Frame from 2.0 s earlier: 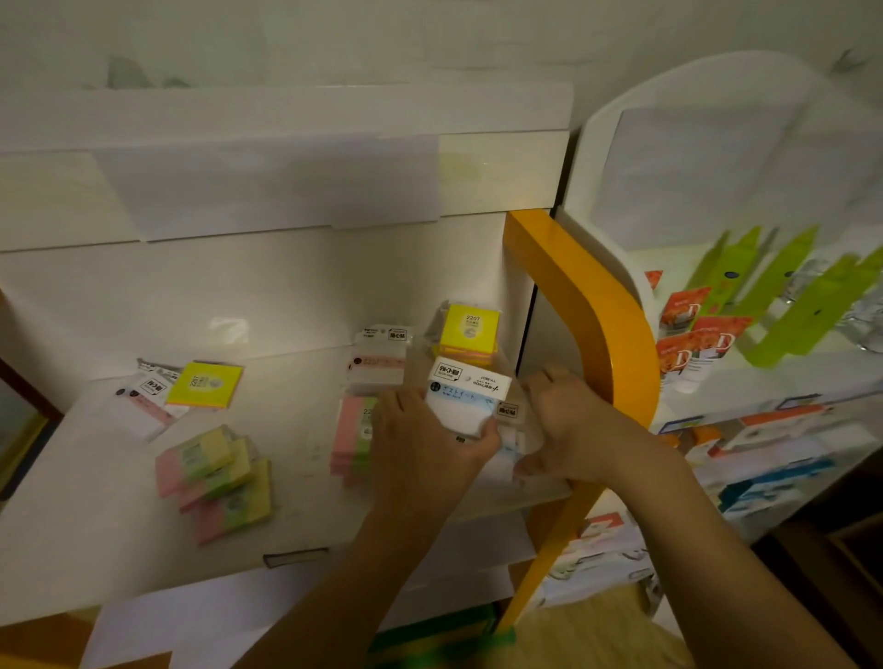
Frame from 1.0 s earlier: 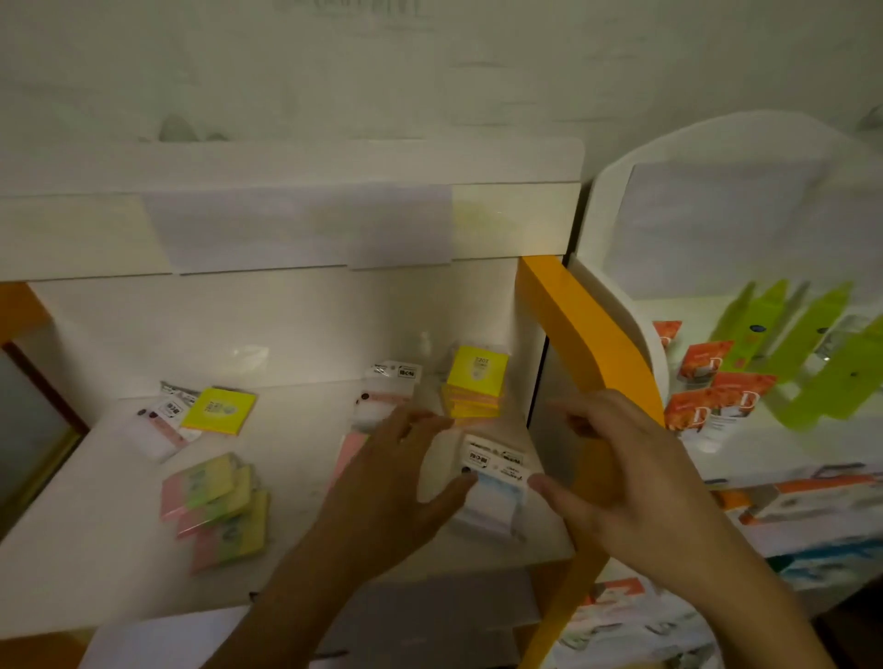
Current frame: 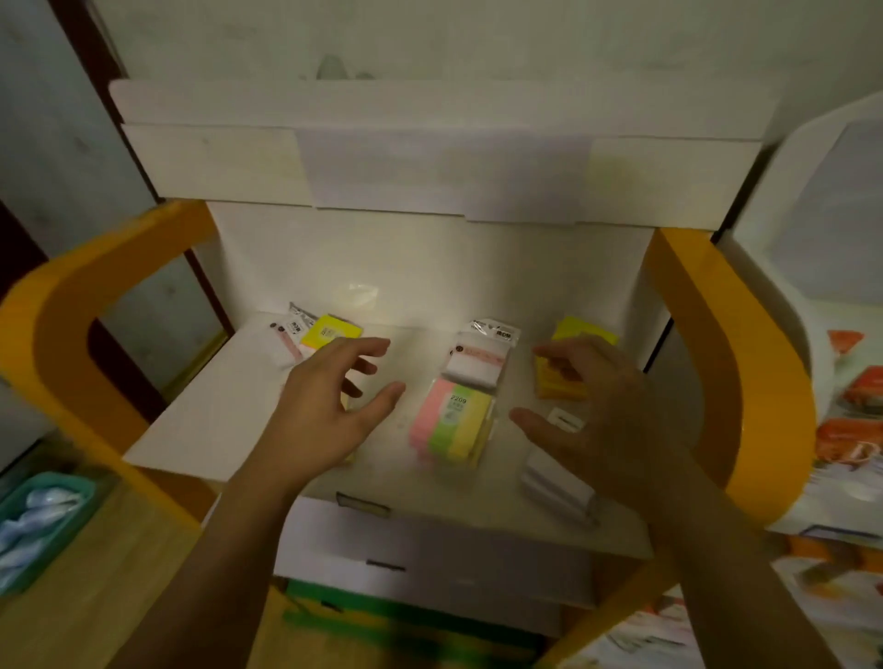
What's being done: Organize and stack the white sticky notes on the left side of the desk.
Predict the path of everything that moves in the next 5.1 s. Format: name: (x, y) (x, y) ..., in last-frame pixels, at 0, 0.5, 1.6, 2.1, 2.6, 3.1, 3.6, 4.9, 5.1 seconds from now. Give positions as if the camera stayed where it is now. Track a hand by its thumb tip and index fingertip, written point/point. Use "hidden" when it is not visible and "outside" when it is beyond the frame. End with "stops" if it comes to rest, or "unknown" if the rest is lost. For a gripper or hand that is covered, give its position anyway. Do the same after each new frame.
pink, green and yellow sticky note pad: (303, 397) (303, 397) (262, 346) (241, 354) (261, 327) (338, 315) (365, 328) (433, 377) (442, 400)
pink, green and yellow sticky note pad: (319, 417) (319, 417) (319, 417) (317, 413) (297, 391) (378, 367) (552, 356) (429, 423) hidden
left hand: (402, 383)/(392, 344) (275, 355)/(278, 327) (260, 377)/(261, 321) (242, 384)/(239, 326) (259, 356)/(258, 302) (331, 348)/(336, 283) (354, 361)/(366, 291) (414, 404)/(438, 333) (422, 424)/(455, 352)
right hand: (513, 414)/(533, 354) (364, 388)/(386, 335) (326, 364)/(344, 318) (314, 444)/(333, 393) (281, 425)/(309, 373) (370, 409)/(380, 340) (531, 395)/(560, 336) (447, 413)/(501, 317) (449, 413)/(501, 317)

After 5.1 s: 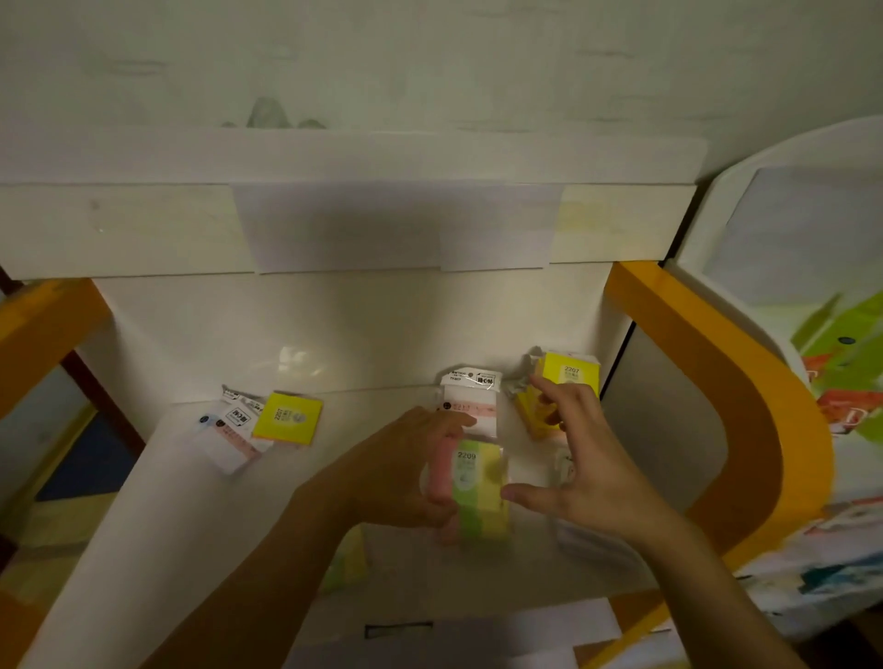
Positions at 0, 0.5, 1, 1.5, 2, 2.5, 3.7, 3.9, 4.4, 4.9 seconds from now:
pink, green and yellow sticky note pad: (345, 560) (345, 560) (345, 560) (345, 560) (314, 554) (317, 521) (472, 452) (471, 444) (467, 462) (469, 463)
yellow sticky note pad: (288, 418) (288, 418) (288, 418) (288, 418) (288, 418) (288, 418) (328, 404) (330, 416) (345, 414) (463, 367)
left hand: (455, 508)/(471, 416) (415, 470)/(408, 384) (257, 488)/(262, 430) (236, 500)/(241, 446) (227, 487)/(231, 438) (244, 462)/(247, 427) (314, 453)/(326, 364) (319, 467)/(332, 371) (335, 459)/(350, 363) (456, 404)/(470, 321)
right hand: (503, 494)/(529, 374) (477, 491)/(491, 371) (346, 544)/(343, 425) (312, 613)/(305, 487) (314, 613)/(315, 526) (307, 582)/(307, 484) (470, 515)/(455, 420) (465, 502)/(456, 420) (454, 510)/(454, 429) (502, 496)/(515, 402)

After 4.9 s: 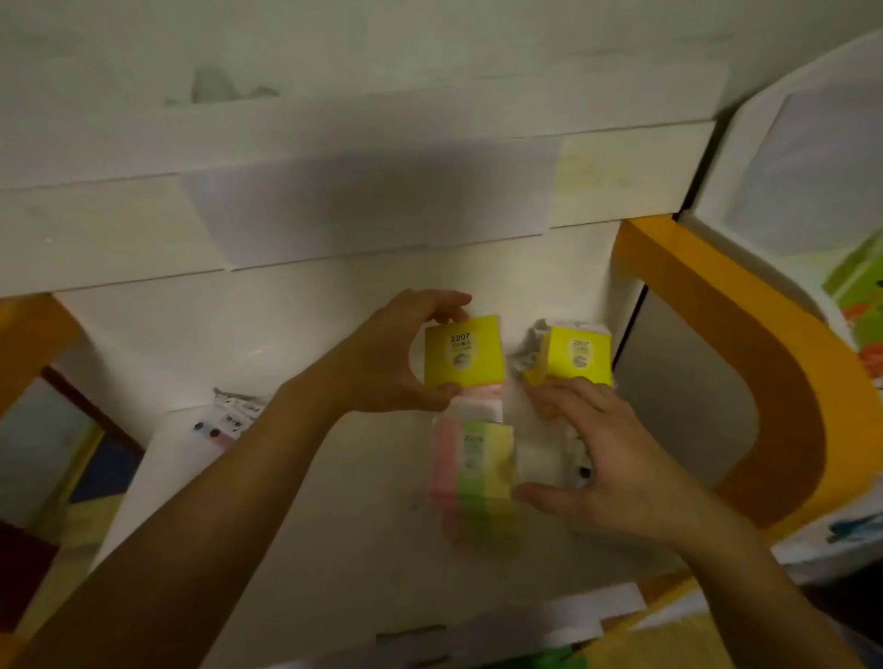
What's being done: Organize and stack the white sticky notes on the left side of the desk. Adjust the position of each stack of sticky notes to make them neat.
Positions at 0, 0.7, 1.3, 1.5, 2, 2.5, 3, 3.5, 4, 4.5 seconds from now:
yellow sticky note pad: (464, 353) (588, 333) (589, 351) stops
white sticky note pack with pink stripe: (229, 429) (229, 429) (229, 429) (229, 429) (229, 429) (229, 429) (228, 436) (269, 416) (257, 418) (357, 389)
white sticky note pack with blue stripe: (204, 425) (204, 425) (204, 425) (204, 425) (204, 425) (204, 425) (204, 425) (236, 431) (244, 436) (307, 377)
left hand: (459, 396)/(467, 303) (587, 361)/(593, 292) (589, 377)/(597, 318) (565, 334)/(564, 281) (283, 397)/(287, 364) (146, 435)/(149, 404) (140, 444)/(142, 412) (195, 469)/(237, 388) (227, 477)/(241, 402) (301, 429)/(305, 343)
right hand: (514, 495)/(524, 388) (603, 507)/(576, 401) (608, 494)/(579, 397) (590, 479)/(568, 392) (417, 459)/(416, 386) (181, 486)/(242, 416) (207, 478)/(267, 426) (263, 463)/(289, 391) (248, 471)/(263, 386) (356, 445)/(358, 349)

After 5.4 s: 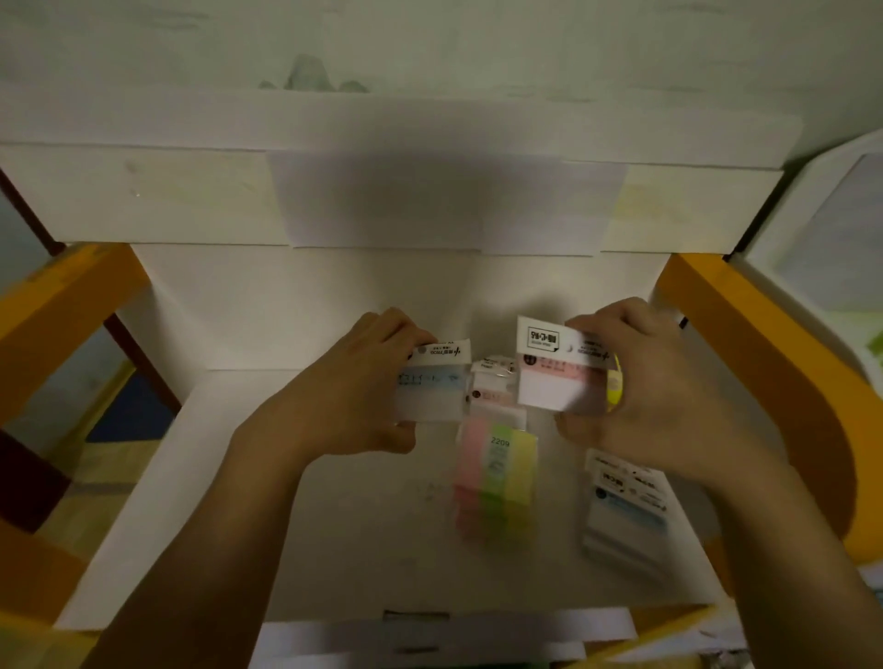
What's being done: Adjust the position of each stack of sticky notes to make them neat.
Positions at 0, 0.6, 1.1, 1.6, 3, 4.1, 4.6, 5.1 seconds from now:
white sticky note pack with pink stripe: (561, 367) (667, 355) (695, 343) (640, 340) (495, 388) stops
white sticky note pack with blue stripe: (432, 382) (543, 400) (645, 516) (643, 505) (631, 501) stops
left hand: (421, 431)/(442, 337) (552, 452)/(571, 354) (634, 536)/(655, 461) (630, 516)/(664, 430) (449, 404)/(455, 369) (453, 421)/(461, 401) (464, 437)/(481, 453) (474, 447)/(482, 444)
right hand: (554, 427)/(554, 329) (705, 416)/(677, 311) (733, 403)/(718, 301) (657, 389)/(661, 302) (501, 385)/(518, 339) (503, 403)/(528, 378) (516, 457)/(520, 439) (519, 471)/(527, 444)

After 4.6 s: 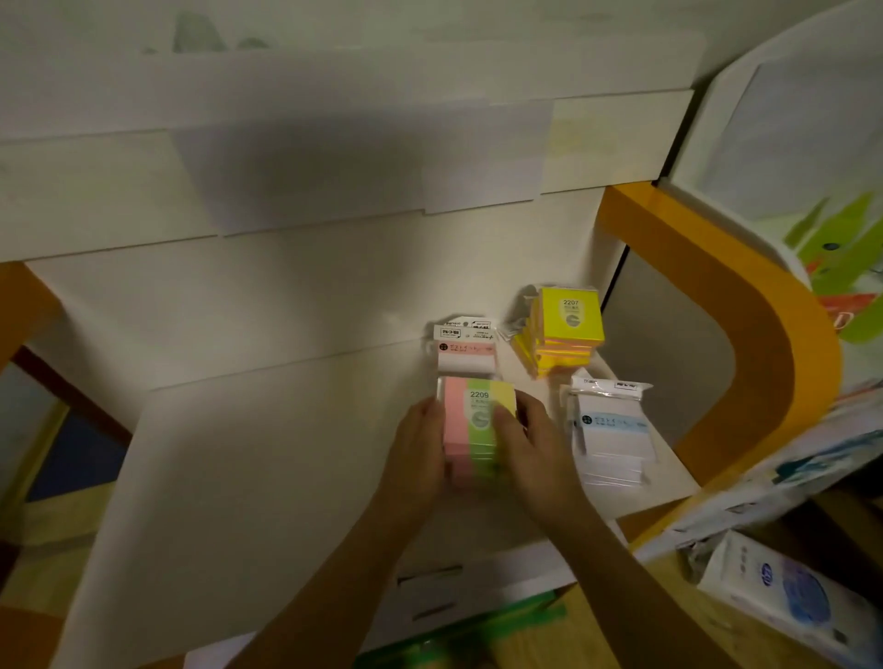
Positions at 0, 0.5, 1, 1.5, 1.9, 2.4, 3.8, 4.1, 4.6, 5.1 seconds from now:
pink, green and yellow sticky note pad: (479, 417) (481, 417) (280, 440) (202, 451) (186, 445) (175, 450) stops
white sticky note pack with pink stripe: (466, 350) (466, 350) (466, 350) (466, 350) (466, 350) (466, 350) (458, 351) (413, 389) (318, 444) (330, 445)
stack of pink, green and yellow sticky notes: (477, 441) (478, 441) (279, 466) (203, 477) (188, 471) stops
stack of white sticky note packs with pink stripes: (466, 356) (466, 356) (466, 356) (466, 356) (466, 356) (466, 356) (458, 362) (415, 400) (321, 455) (332, 454)
left hand: (442, 398)/(461, 411) (453, 405)/(460, 403) (240, 440)/(273, 432) (165, 455)/(209, 443) (146, 449)/(192, 437) (41, 458)/(33, 418) (434, 352)/(440, 327) (381, 382)/(386, 364) (306, 446)/(282, 417) (354, 419)/(322, 373)
right hand: (495, 405)/(496, 389) (501, 418)/(503, 393) (295, 443)/(313, 408) (207, 449)/(237, 414) (186, 442)/(220, 409) (243, 425)/(259, 397) (488, 343)/(486, 327) (443, 376)/(440, 357) (342, 435)/(349, 403) (377, 427)/(414, 375)

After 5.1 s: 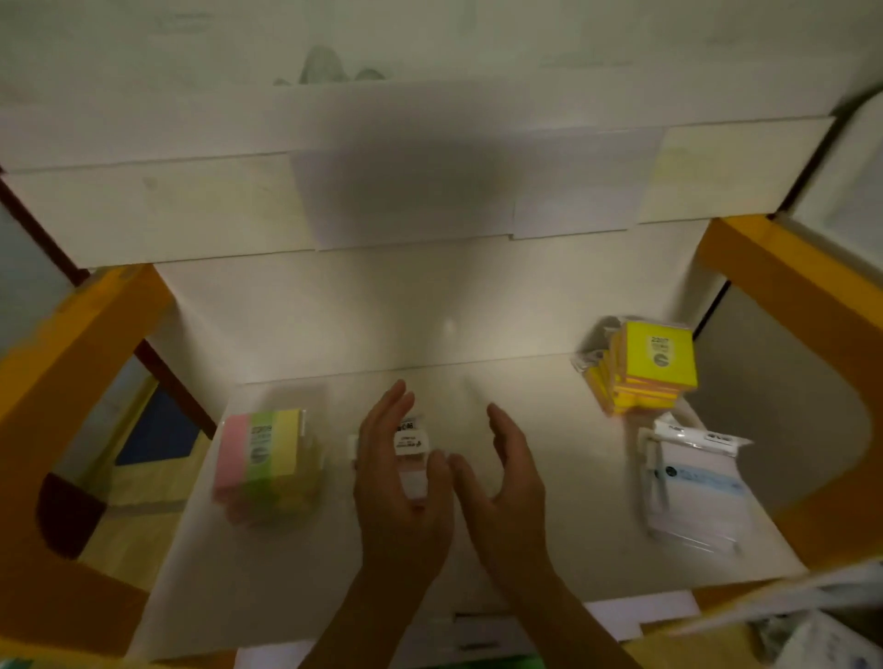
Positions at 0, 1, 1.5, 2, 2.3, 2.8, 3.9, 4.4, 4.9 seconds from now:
yellow sticky note pad: (660, 355) (660, 355) (660, 355) (660, 355) (660, 355) (661, 355) (650, 378) (648, 384) (664, 444)
white sticky note pack with blue stripe: (701, 481) (697, 473) (528, 441) stops
stack of white sticky note packs with blue stripes: (694, 497) (696, 486) (529, 453) stops
stack of yellow sticky notes: (642, 371) (642, 371) (642, 371) (642, 371) (642, 371) (644, 374) (629, 396) (620, 403) (633, 462)
left hand: (435, 444)/(407, 394) (689, 473)/(660, 430) (521, 454)/(491, 413) (545, 431)/(496, 369) (626, 380)/(595, 348) (636, 353)/(621, 345) (623, 381)/(614, 371) (618, 390)/(623, 382) (634, 441)/(638, 439)
right hand: (452, 453)/(493, 403) (709, 481)/(732, 454) (535, 451)/(558, 413) (605, 438)/(608, 407) (727, 398)/(734, 387) (685, 357)/(667, 354) (671, 382)/(656, 373) (673, 386)/(665, 372) (697, 443)/(679, 423)

